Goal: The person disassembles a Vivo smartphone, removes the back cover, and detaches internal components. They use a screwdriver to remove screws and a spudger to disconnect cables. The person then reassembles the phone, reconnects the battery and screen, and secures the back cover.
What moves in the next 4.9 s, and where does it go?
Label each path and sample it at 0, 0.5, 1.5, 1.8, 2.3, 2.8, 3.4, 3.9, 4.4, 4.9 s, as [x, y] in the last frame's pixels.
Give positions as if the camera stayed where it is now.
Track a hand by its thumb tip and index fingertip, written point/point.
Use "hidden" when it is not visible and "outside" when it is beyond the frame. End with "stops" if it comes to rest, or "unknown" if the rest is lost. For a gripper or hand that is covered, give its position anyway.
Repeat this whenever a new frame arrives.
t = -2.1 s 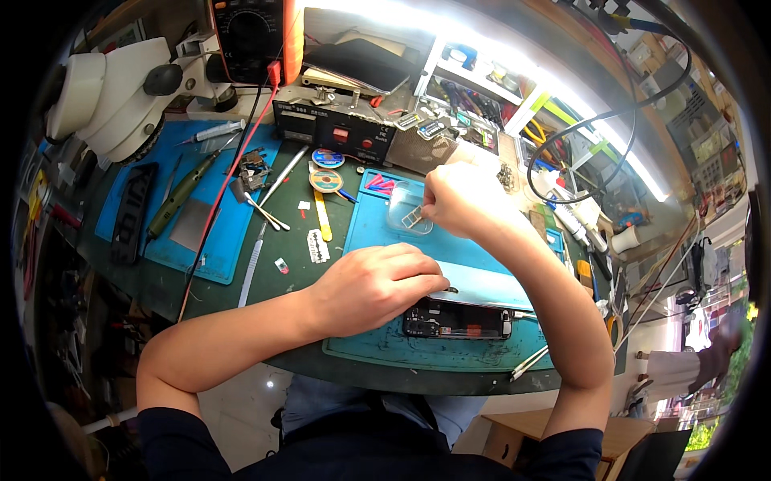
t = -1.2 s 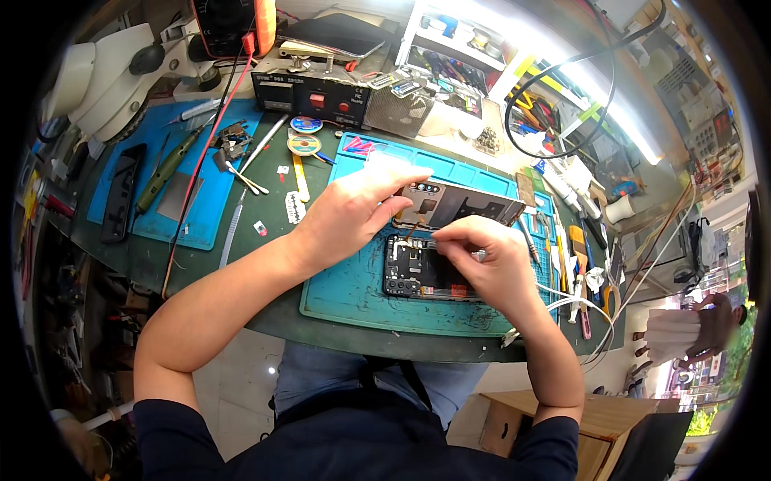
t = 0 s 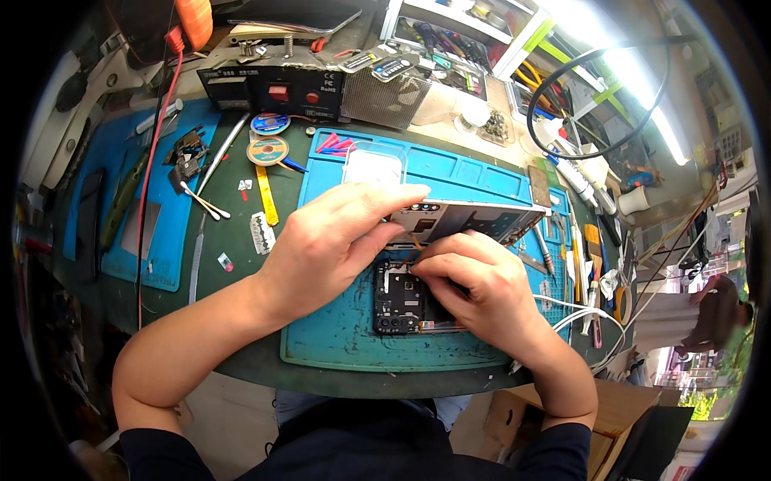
pale blue phone back cover: [464, 222] [464, 223] [465, 226] [467, 225] [455, 220] [446, 219] [468, 216] [463, 215] stops
precision screwdriver: [543, 250] [543, 250] [543, 250] [547, 230] [516, 249] [456, 248] [480, 239] [470, 259] [502, 265] [473, 255]
left hand: [389, 231]/[418, 193] [391, 229]/[420, 190] [389, 230]/[419, 192] [385, 224]/[420, 194] [392, 218]/[424, 177] [395, 223]/[427, 197] [405, 247]/[412, 228] [401, 245]/[405, 230] [401, 241]/[416, 221] unknown
right hand: [431, 280]/[423, 272] [428, 283]/[421, 271] [454, 287]/[435, 255] [541, 233]/[551, 227] [519, 249]/[559, 176] [459, 242]/[475, 184] [489, 234]/[524, 171] [466, 255]/[498, 204] [500, 260]/[548, 195] [463, 250]/[492, 187]

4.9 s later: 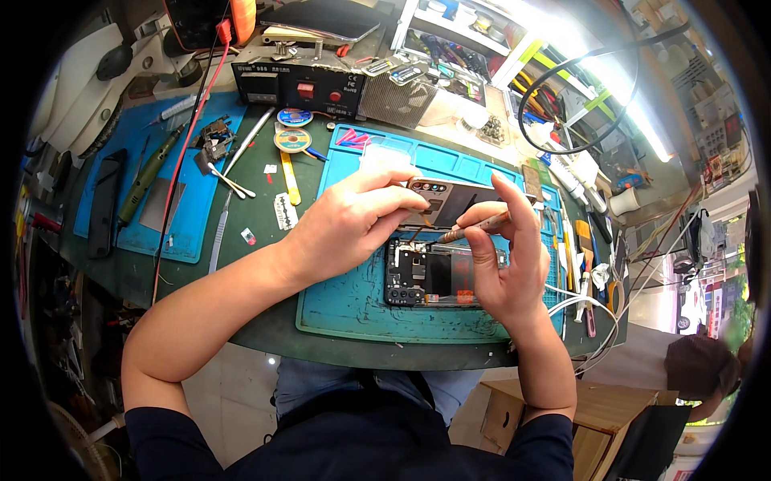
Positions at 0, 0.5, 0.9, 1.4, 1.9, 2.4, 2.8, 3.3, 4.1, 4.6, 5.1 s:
black smartphone body: [443, 274] [443, 274] [443, 274] [443, 274] [443, 274] [443, 274] [443, 274] [447, 288] [439, 237] [453, 236] [462, 244]
pale blue phone back cover: [462, 205] [459, 204] [471, 202] [474, 201] [465, 209] [471, 244] [447, 273] [445, 270] [436, 225] [448, 225] [459, 221]
precision screwdriver: [473, 228] [469, 227] [445, 225] [446, 229] [560, 182] [566, 247] stops
right hand: [464, 228]/[489, 173] [461, 228]/[471, 169] [445, 234]/[449, 170] [442, 228]/[449, 164] [546, 199]/[571, 163] [536, 249]/[544, 219] [461, 312]/[458, 247] [464, 308]/[461, 259] [472, 252]/[476, 233] [479, 246]/[486, 231] [474, 240]/[474, 217]

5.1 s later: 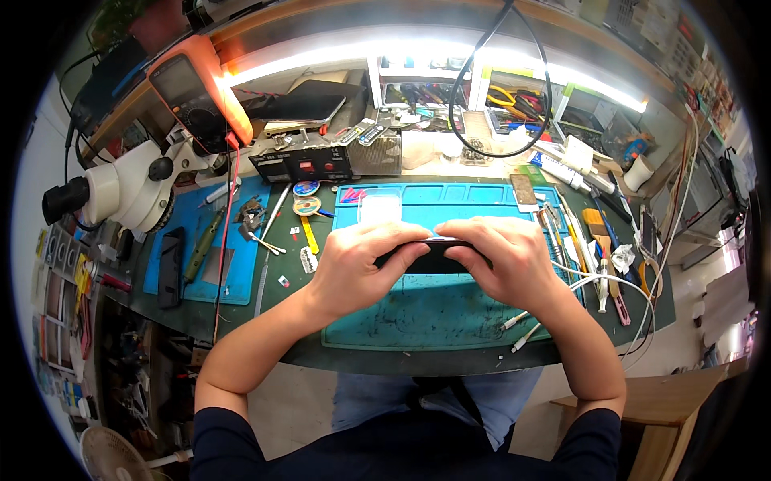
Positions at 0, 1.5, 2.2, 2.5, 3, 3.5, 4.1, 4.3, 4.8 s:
black smartphone body: [434, 257] [445, 236] [450, 240] [449, 236] [447, 239] [447, 265] [431, 249] [433, 250] [444, 254]
white multi-head charging cable: [567, 269] [567, 269] [567, 269] [567, 269] [567, 269] [567, 269] [527, 279] [523, 279] [583, 297]
left hand: [420, 250]/[425, 233] [400, 232]/[423, 216] [390, 225]/[417, 212] [382, 218]/[409, 209] [383, 220]/[408, 209] [401, 239]/[422, 235] [370, 215]/[394, 220] [371, 211]/[397, 215] [381, 237]/[402, 220]
right hand: [452, 252]/[441, 233] [488, 225]/[481, 211] [491, 221]/[474, 211] [490, 223]/[471, 215] [485, 227]/[468, 220] [469, 249]/[457, 237] [492, 278]/[498, 267] [498, 280]/[505, 270] [507, 284]/[509, 226]

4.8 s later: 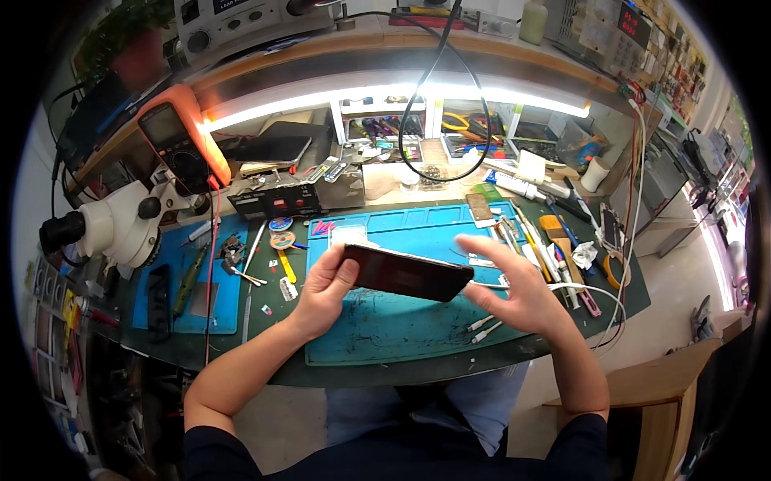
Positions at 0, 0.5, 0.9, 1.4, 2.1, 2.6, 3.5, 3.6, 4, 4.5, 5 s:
black smartphone body: [406, 273] [418, 296] [434, 296] [420, 290] [394, 293] [405, 299] [404, 308] [401, 293] [372, 283] [387, 321] [384, 306]
pale blue phone back cover: hidden [418, 289] [435, 287] [418, 284] [392, 278] [406, 296] [406, 297] [399, 284] [375, 271] [385, 305] [383, 301]
left hand: [351, 263]/[368, 247] [397, 305]/[405, 281] [411, 293]/[421, 277] [413, 298]/[427, 262] [364, 297]/[357, 259] [374, 309]/[382, 292] [374, 307]/[387, 287] [360, 294]/[370, 279] [301, 256]/[301, 233] [367, 311]/[369, 300] [361, 311]/[356, 293]
right hand: [469, 294]/[465, 242] [440, 302]/[433, 283] [451, 300]/[447, 276] [436, 303]/[435, 276] [416, 302]/[412, 282] [426, 314]/[424, 292] [425, 313]/[424, 287] [417, 308]/[416, 275] [418, 307]/[418, 286] [409, 322]/[401, 303] [421, 314]/[417, 301]

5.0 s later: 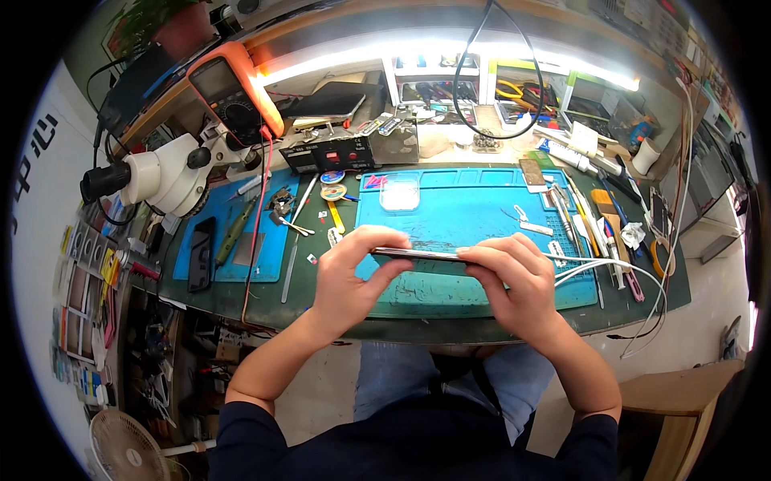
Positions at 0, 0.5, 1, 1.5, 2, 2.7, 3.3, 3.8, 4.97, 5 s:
black smartphone body: [431, 256] [438, 270] [424, 267] [391, 221] [427, 208] [408, 200] [414, 210] [492, 253] [497, 238] [497, 238]
precision screwdriver: [563, 215] [563, 215] [563, 215] [563, 215] [563, 215] [563, 215] [563, 215] [563, 215] [510, 162] [506, 161]
white multi-head charging cable: [561, 257] [561, 257] [561, 257] [532, 251] [490, 270] [479, 257] [476, 272] [517, 314] stops
left hand: [408, 261]/[405, 241] [393, 258]/[394, 242] [324, 208]/[341, 182] [360, 210]/[405, 197] [385, 183]/[434, 178] [379, 188]/[422, 170] [397, 207]/[426, 180] [442, 252]/[472, 263] [380, 189]/[376, 158] [381, 190]/[376, 160]
right hand: [469, 268]/[465, 252] [473, 274]/[472, 247] [481, 268]/[473, 250] [522, 254]/[526, 238] [467, 273]/[466, 254] [462, 260]/[462, 245] [467, 270]/[473, 264] [521, 264]/[505, 266] [509, 186]/[511, 150] [495, 189]/[496, 143]

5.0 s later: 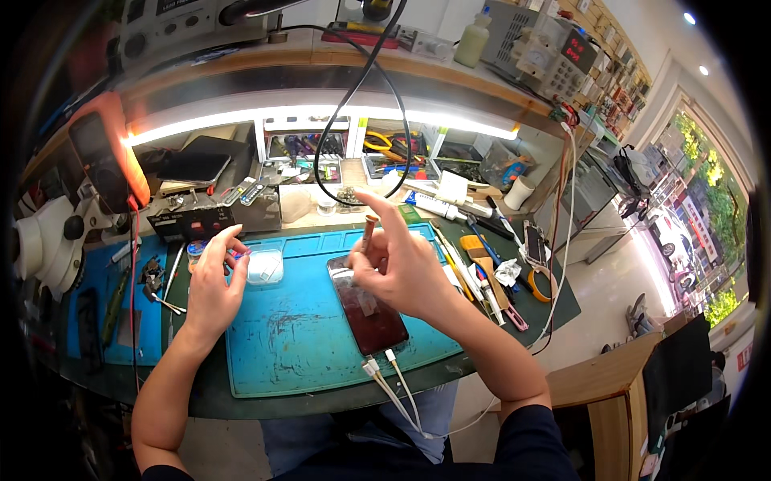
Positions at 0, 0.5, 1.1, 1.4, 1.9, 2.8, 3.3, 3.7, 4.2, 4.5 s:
black smartphone body: [367, 303] [367, 303] [367, 303] [367, 303] [367, 303] [367, 303] [367, 303] [367, 303] [367, 303] [348, 289]
precision screwdriver: [367, 234] [294, 241] [306, 238] [292, 253] [287, 254] [310, 256] [339, 314] [380, 301] [390, 288] [387, 294]
left hand: [245, 262]/[239, 229] [238, 260]/[242, 242] [257, 272]/[259, 261] [259, 273]/[261, 262] [266, 281]/[266, 266] [278, 287]/[277, 283] [303, 316]/[300, 312] [328, 333]/[316, 273] [337, 311]/[334, 295] [351, 355]/[317, 280]
right hand: [358, 259]/[358, 210] [310, 236]/[310, 219] [326, 228]/[327, 203] [311, 247]/[306, 219] [307, 249]/[300, 218] [324, 255]/[321, 234] [351, 322]/[342, 306] [387, 310]/[380, 297] [388, 298]/[384, 291] [377, 304]/[378, 284]

